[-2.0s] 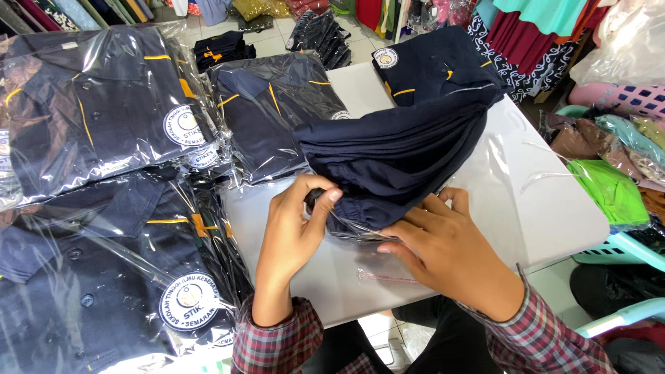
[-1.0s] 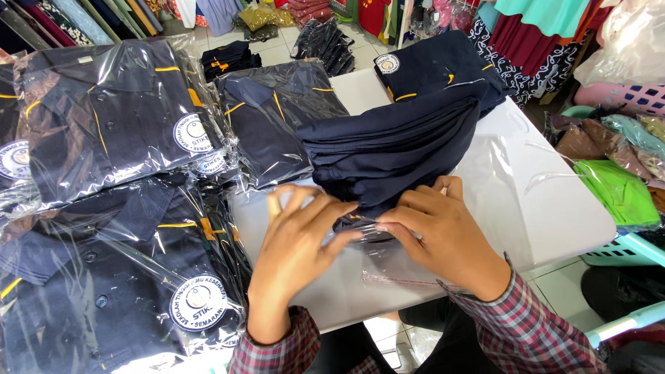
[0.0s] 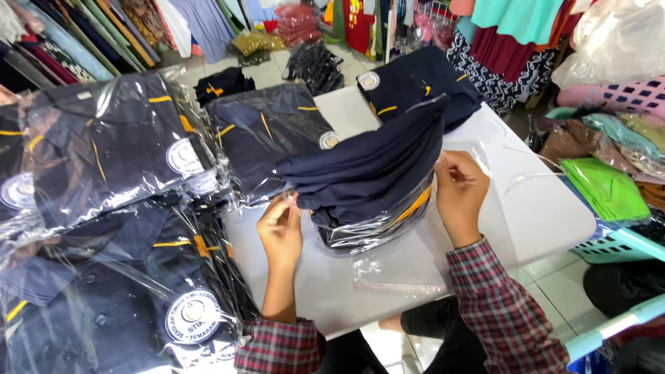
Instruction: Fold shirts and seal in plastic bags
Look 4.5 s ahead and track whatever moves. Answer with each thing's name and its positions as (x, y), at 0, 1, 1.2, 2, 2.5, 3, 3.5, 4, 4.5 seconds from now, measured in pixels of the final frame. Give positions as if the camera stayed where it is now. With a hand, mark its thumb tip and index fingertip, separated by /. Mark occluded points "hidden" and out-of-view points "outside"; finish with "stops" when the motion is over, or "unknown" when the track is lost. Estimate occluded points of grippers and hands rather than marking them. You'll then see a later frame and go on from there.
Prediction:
folded navy trousers with yellow stripe: (366, 185) (376, 199) (376, 192) (367, 217) (367, 219) (368, 216) (368, 213) (370, 216) (360, 220)
clear plastic bag: (372, 216) (379, 221) (376, 208) (364, 217) (364, 216) (366, 209) (366, 209) (365, 211) (356, 215)
left hand: (299, 208)/(302, 207) (299, 207)/(296, 210) (283, 201)/(276, 204) (254, 198)/(249, 194) (255, 200)/(252, 196) (254, 199)/(250, 194) (258, 198)/(274, 191) (263, 213)/(254, 208) (242, 218)/(237, 218)
right hand: (436, 157)/(433, 161) (462, 147)/(462, 156) (472, 141)/(476, 147) (469, 151)/(434, 152) (441, 160)/(436, 172) (467, 135)/(484, 126) (466, 183)/(461, 162) (462, 173)/(463, 152) (470, 169)/(472, 160)

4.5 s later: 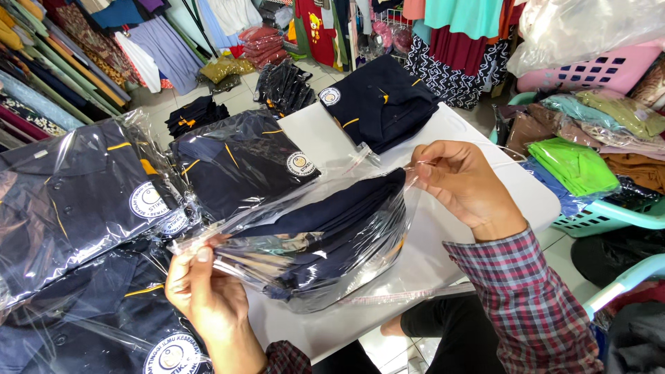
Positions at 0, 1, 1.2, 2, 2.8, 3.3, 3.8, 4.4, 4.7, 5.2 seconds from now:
folded navy trousers with yellow stripe: (324, 241) (325, 238) (327, 236) (357, 231) (358, 236) (350, 234) (350, 234) (343, 226) (326, 225) (319, 224)
clear plastic bag: (320, 237) (319, 230) (323, 229) (352, 226) (352, 235) (345, 234) (344, 232) (341, 222) (326, 220) (318, 219)
thin adhesive backing strip: hidden hidden hidden hidden hidden hidden hidden (375, 135) (331, 139) (231, 134)
left hand: (208, 256)/(203, 258) (209, 238)/(205, 239) (214, 233)/(210, 236) (352, 199)/(355, 197) (406, 147)/(396, 159) (396, 138)/(390, 152) (394, 139)/(380, 157) (357, 119)/(357, 117) (308, 114)/(313, 114) (185, 115)/(197, 118)
right hand: (422, 176)/(423, 167) (389, 148)/(381, 137) (404, 145)/(401, 134) (397, 156)/(421, 131) (398, 166)/(432, 146) (393, 163)/(433, 137) (392, 163)/(426, 137) (393, 153)/(427, 135) (391, 146)/(418, 135) (383, 134)/(408, 124)

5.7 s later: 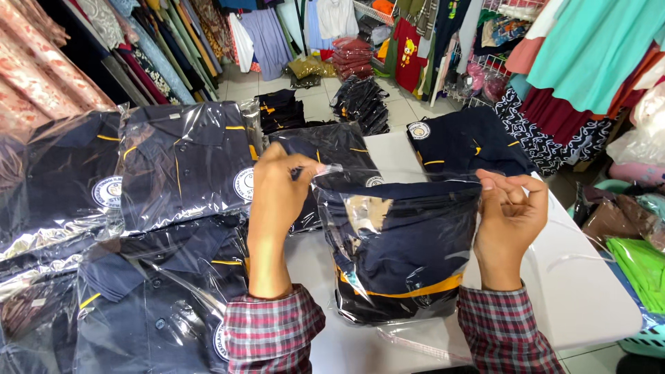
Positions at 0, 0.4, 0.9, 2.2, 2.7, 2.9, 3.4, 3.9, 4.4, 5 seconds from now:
thin adhesive backing strip: (328, 169) (283, 182) (272, 188) hidden hidden hidden hidden hidden hidden hidden
left hand: (319, 171)/(322, 168) (219, 162)/(220, 161) (269, 200)/(250, 211) (354, 161)/(345, 166) (362, 176)/(360, 173) (361, 174)/(359, 171) (355, 169)/(360, 173) (347, 158)/(359, 177) (354, 166)/(360, 178) (350, 170)/(355, 179)
right hand: (489, 184)/(512, 186) (492, 183)/(512, 189) (486, 176)/(512, 172) (460, 178)/(476, 175) (458, 196)/(465, 189) (460, 197)/(466, 192) (467, 192)/(469, 190) (460, 196)/(461, 196) (459, 176)/(462, 187) (469, 180)/(469, 178)

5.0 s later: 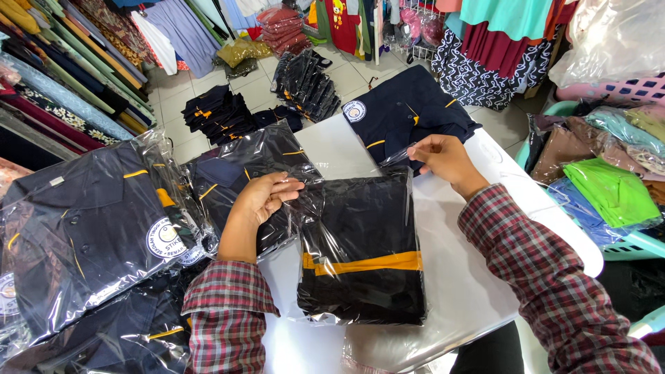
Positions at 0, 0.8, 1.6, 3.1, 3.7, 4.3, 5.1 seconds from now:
folded navy trousers with yellow stripe: (361, 249) (362, 249) (358, 251) (364, 252) (374, 206) (365, 216) (338, 300)
clear plastic bag: (361, 249) (361, 249) (358, 252) (363, 250) (371, 211) (359, 219) (313, 317)
left hand: (286, 179)/(297, 185) (288, 175)/(294, 183) (303, 193)/(288, 186) (310, 305)/(304, 281) (282, 206)/(285, 202) (260, 201)/(262, 195) (189, 296)/(186, 285)
right hand: (411, 157)/(411, 154) (424, 144)/(425, 142) (413, 282)/(418, 260) (424, 306)/(419, 287) (445, 189)/(442, 166) (454, 180)/(448, 175) (388, 296)/(387, 285)

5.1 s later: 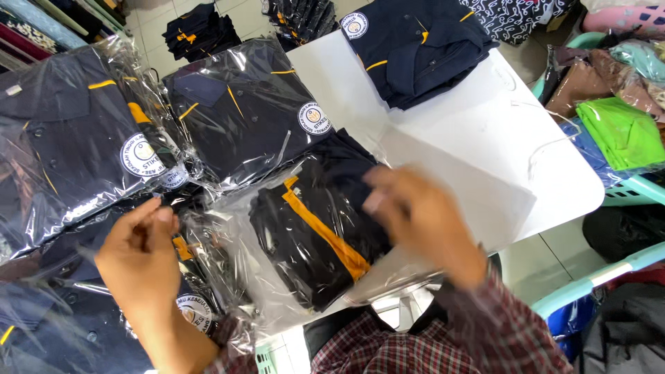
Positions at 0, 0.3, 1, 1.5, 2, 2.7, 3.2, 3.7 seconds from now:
folded navy trousers with yellow stripe: (324, 223) (335, 217) (337, 200) (379, 151) (409, 125) (400, 140) stops
clear plastic bag: (301, 239) (301, 239) (276, 237) (282, 209) (207, 237) (350, 201) (463, 192) (460, 211)
left hand: (167, 216)/(163, 205) (318, 251)/(297, 216) (323, 271)/(305, 235) (278, 231)/(248, 223) (130, 291)/(133, 265) (288, 145)/(286, 159) (470, 266)/(448, 167) (421, 168)/(437, 193)
right hand: (376, 220)/(376, 210) (361, 195)/(381, 171) (355, 190)/(363, 133) (423, 165)/(441, 81) (455, 116)/(484, 60) (441, 162)/(454, 126) (453, 192)/(456, 166) (471, 242)/(478, 180)

